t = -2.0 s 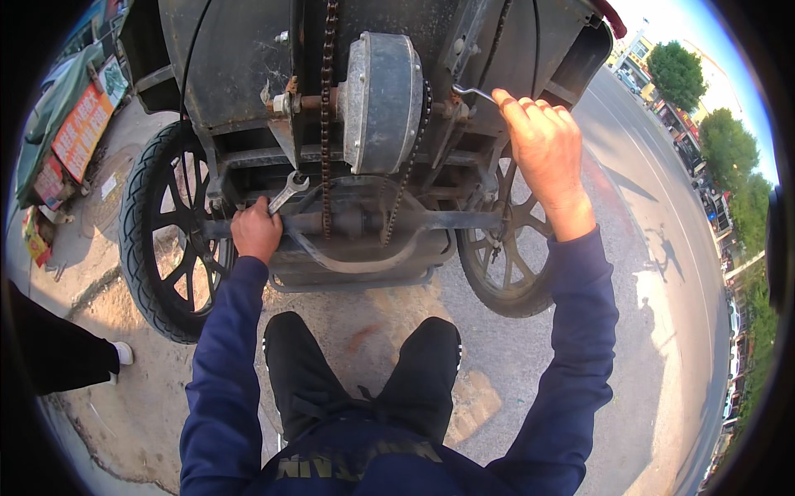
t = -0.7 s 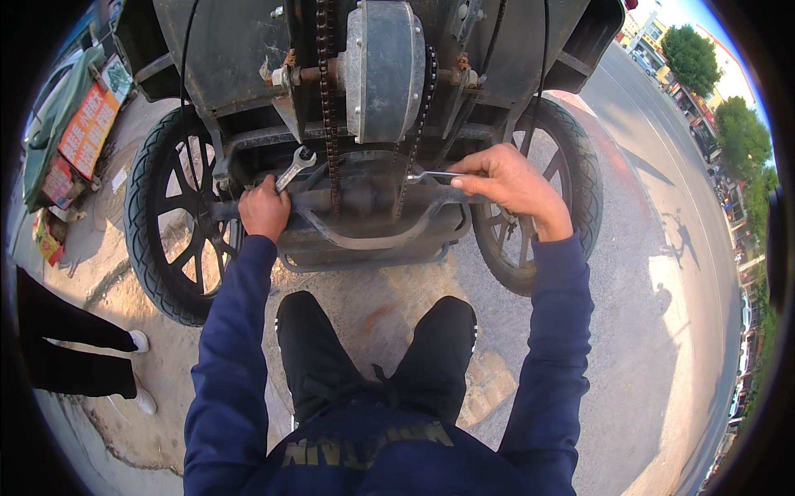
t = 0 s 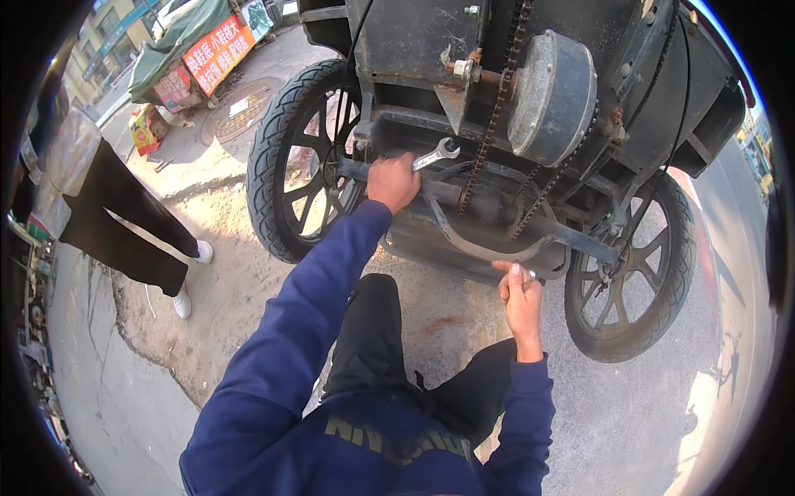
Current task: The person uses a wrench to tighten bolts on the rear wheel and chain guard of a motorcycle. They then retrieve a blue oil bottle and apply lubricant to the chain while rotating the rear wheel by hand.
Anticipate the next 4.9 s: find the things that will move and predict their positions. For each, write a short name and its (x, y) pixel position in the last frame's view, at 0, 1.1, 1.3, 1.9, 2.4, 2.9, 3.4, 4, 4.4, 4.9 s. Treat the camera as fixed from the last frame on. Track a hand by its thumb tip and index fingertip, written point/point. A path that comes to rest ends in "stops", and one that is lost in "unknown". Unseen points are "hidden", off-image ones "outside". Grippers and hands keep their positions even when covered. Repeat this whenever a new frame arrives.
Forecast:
large open-end wrench: (422, 161) (450, 349) (474, 353) (452, 345) (433, 356) (439, 360) (438, 361) (450, 357) hidden hidden
black spoked tricycle wheel: (325, 166) (315, 164) (305, 163) (317, 169) (275, 147) (309, 165) (302, 161) (293, 157) (319, 172) (325, 172)
left hand: (416, 170)/(410, 163) (263, 218)/(230, 207) (302, 278)/(287, 263) (276, 93)/(255, 100) (268, 280)/(265, 280) (205, 123)/(224, 119) (303, 253)/(289, 243) (247, 267)/(251, 262) (224, 100)/(223, 87) (278, 228)/(250, 222)
right hand: (514, 264)/(495, 268) (451, 359)/(463, 362) (469, 361)/(478, 362) (451, 355)/(456, 358) (429, 362)/(436, 365) (436, 366)/(440, 371) (435, 367)/(439, 371) (451, 365)/(455, 366) (430, 332)/(434, 327) (436, 331)/(437, 324)

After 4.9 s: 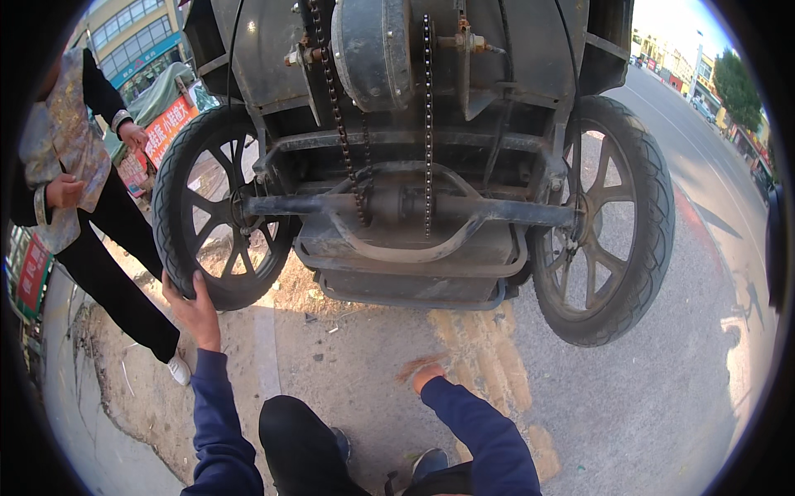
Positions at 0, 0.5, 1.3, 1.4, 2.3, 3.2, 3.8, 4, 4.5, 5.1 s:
large open-end wrench: hidden hidden hidden hidden hidden hidden hidden hidden (394, 361) (282, 274)
left hand: (194, 272)/(169, 268) (320, 339)/(312, 328) (375, 387)/(381, 381) (370, 386)/(383, 384) (202, 127)/(178, 124) (323, 355)/(303, 355) (410, 406)/(392, 399) (403, 398)/(386, 394) (393, 381)/(376, 383) (287, 273)/(325, 280)
right hand: (408, 377)/(409, 370) (417, 368)/(417, 359) (414, 382)/(414, 379) (414, 382)/(414, 378) (421, 384)/(424, 385) (421, 390)/(422, 390) (411, 386)/(415, 383) (402, 381)/(407, 377) (393, 370)/(400, 373) (354, 310)/(371, 303)

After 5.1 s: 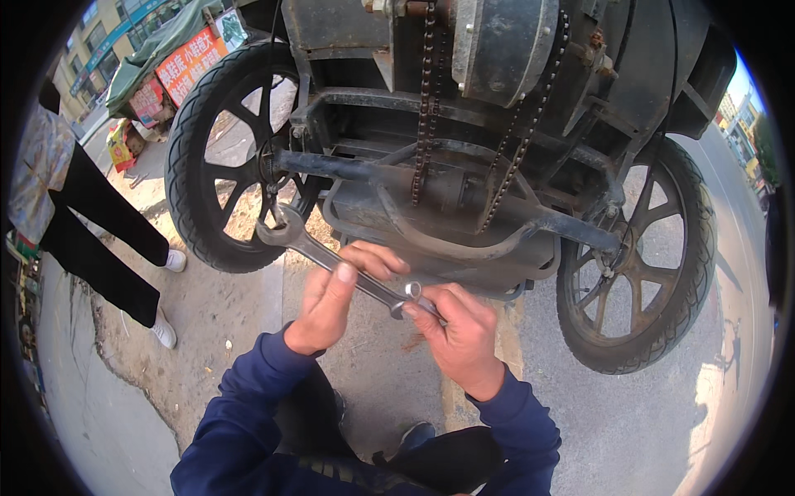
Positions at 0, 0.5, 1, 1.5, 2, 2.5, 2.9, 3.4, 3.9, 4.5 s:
large open-end wrench: (338, 265) (370, 138) (382, 141) (378, 142) (379, 142) (387, 143) (383, 145) (382, 145) (387, 142) (391, 141)
slim offset ring wrench: (425, 304) (562, 238) (541, 161) (523, 171) (603, 162) (641, 73) (625, 71) (615, 60) (627, 62) hidden
left hand: (347, 267)/(384, 276) (367, 146)/(355, 148) (379, 153)/(367, 152) (374, 154)/(362, 154) (375, 154)/(363, 154) (383, 154)/(370, 155) (380, 157)/(369, 156) (379, 155)/(367, 156) (383, 153)/(370, 154) (388, 154)/(375, 155)
right hand: (407, 308)/(423, 299) (571, 255)/(568, 240) (552, 168)/(560, 165) (536, 177)/(543, 177) (620, 172)/(602, 180) (653, 93)/(658, 82) (647, 98)/(636, 69) (632, 78)/(624, 54) (652, 85)/(636, 54) (615, 73)/(620, 74)

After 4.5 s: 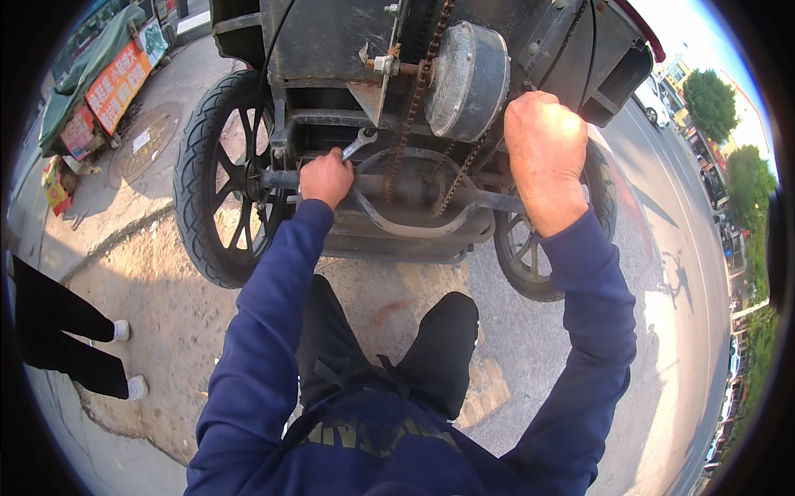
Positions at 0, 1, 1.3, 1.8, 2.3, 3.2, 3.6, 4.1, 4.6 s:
large open-end wrench: (349, 150) (343, 150) (343, 150) (344, 149) (342, 151) (297, 215) (361, 308) (368, 315) (355, 313)
slim offset ring wrench: hidden (544, 87) (539, 80) (547, 97) (490, 159) (411, 264) (377, 306) (383, 316) (367, 311)
left hand: (347, 161)/(336, 163) (340, 162)/(329, 163) (340, 161)/(329, 162) (340, 162)/(329, 163) (340, 162)/(329, 163) (308, 206)/(320, 212) (332, 264)/(313, 256) (248, 271)/(227, 266) (285, 317)/(277, 330)
right hand: (539, 114)/(542, 114) (560, 106)/(555, 86) (553, 91)/(544, 73) (562, 122)/(562, 106) (507, 175)/(500, 160) (400, 265)/(394, 256) (364, 307)/(350, 318) (372, 315)/(364, 327) (355, 318)/(352, 329)

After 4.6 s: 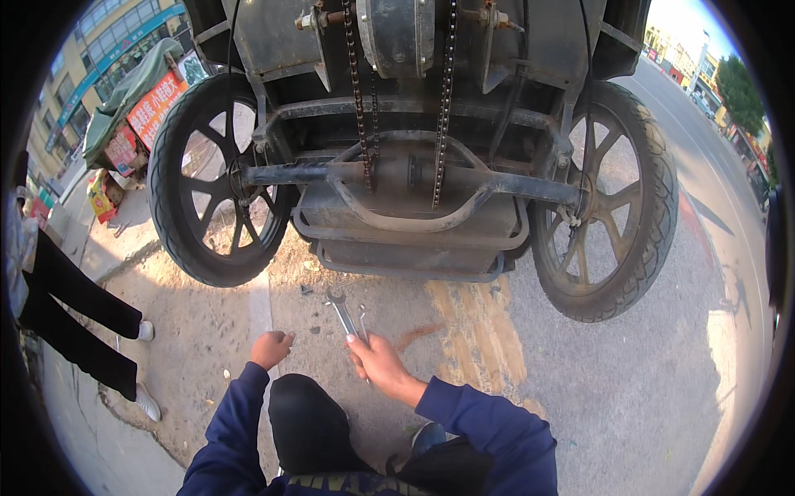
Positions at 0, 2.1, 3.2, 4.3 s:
large open-end wrench: (350, 331) (446, 338) (505, 160) (497, 91)
slim offset ring wrench: (365, 330) (402, 382) hidden hidden
left hand: (292, 333)/(284, 346) (377, 359)/(403, 364) outside outside
right hand: (348, 336)/(347, 349) (448, 332)/(437, 339) (484, 161)/(486, 184) (495, 107)/(491, 137)

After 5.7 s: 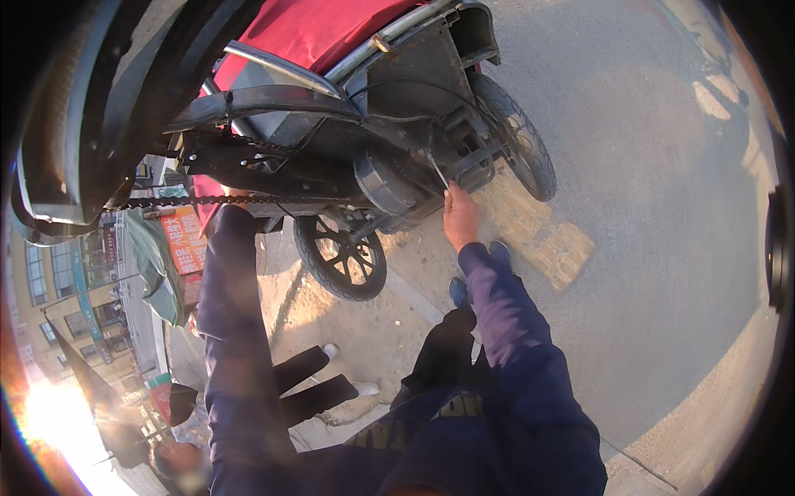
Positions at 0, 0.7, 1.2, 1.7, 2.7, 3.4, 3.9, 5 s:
large open-end wrench: (441, 176) (447, 172) (462, 168) (481, 156) (471, 170) (461, 163) (475, 162) (492, 158)
slim offset ring wrench: hidden (231, 144) (252, 148) (261, 144) hidden hidden (265, 149) (273, 149)
left hand: (246, 146)/(242, 146) (242, 145)/(241, 150) (255, 145)/(258, 146) (257, 148)/(260, 150) (247, 151)/(255, 161) (262, 159)/(260, 153) (276, 147)/(274, 140) (279, 150)/(273, 140)
right hand: (447, 194)/(449, 184) (450, 182)/(452, 189) (463, 179)/(467, 199) (486, 164)/(492, 183) (472, 182)/(477, 196) (464, 169)/(470, 192) (470, 158)/(478, 183) (496, 177)/(516, 192)

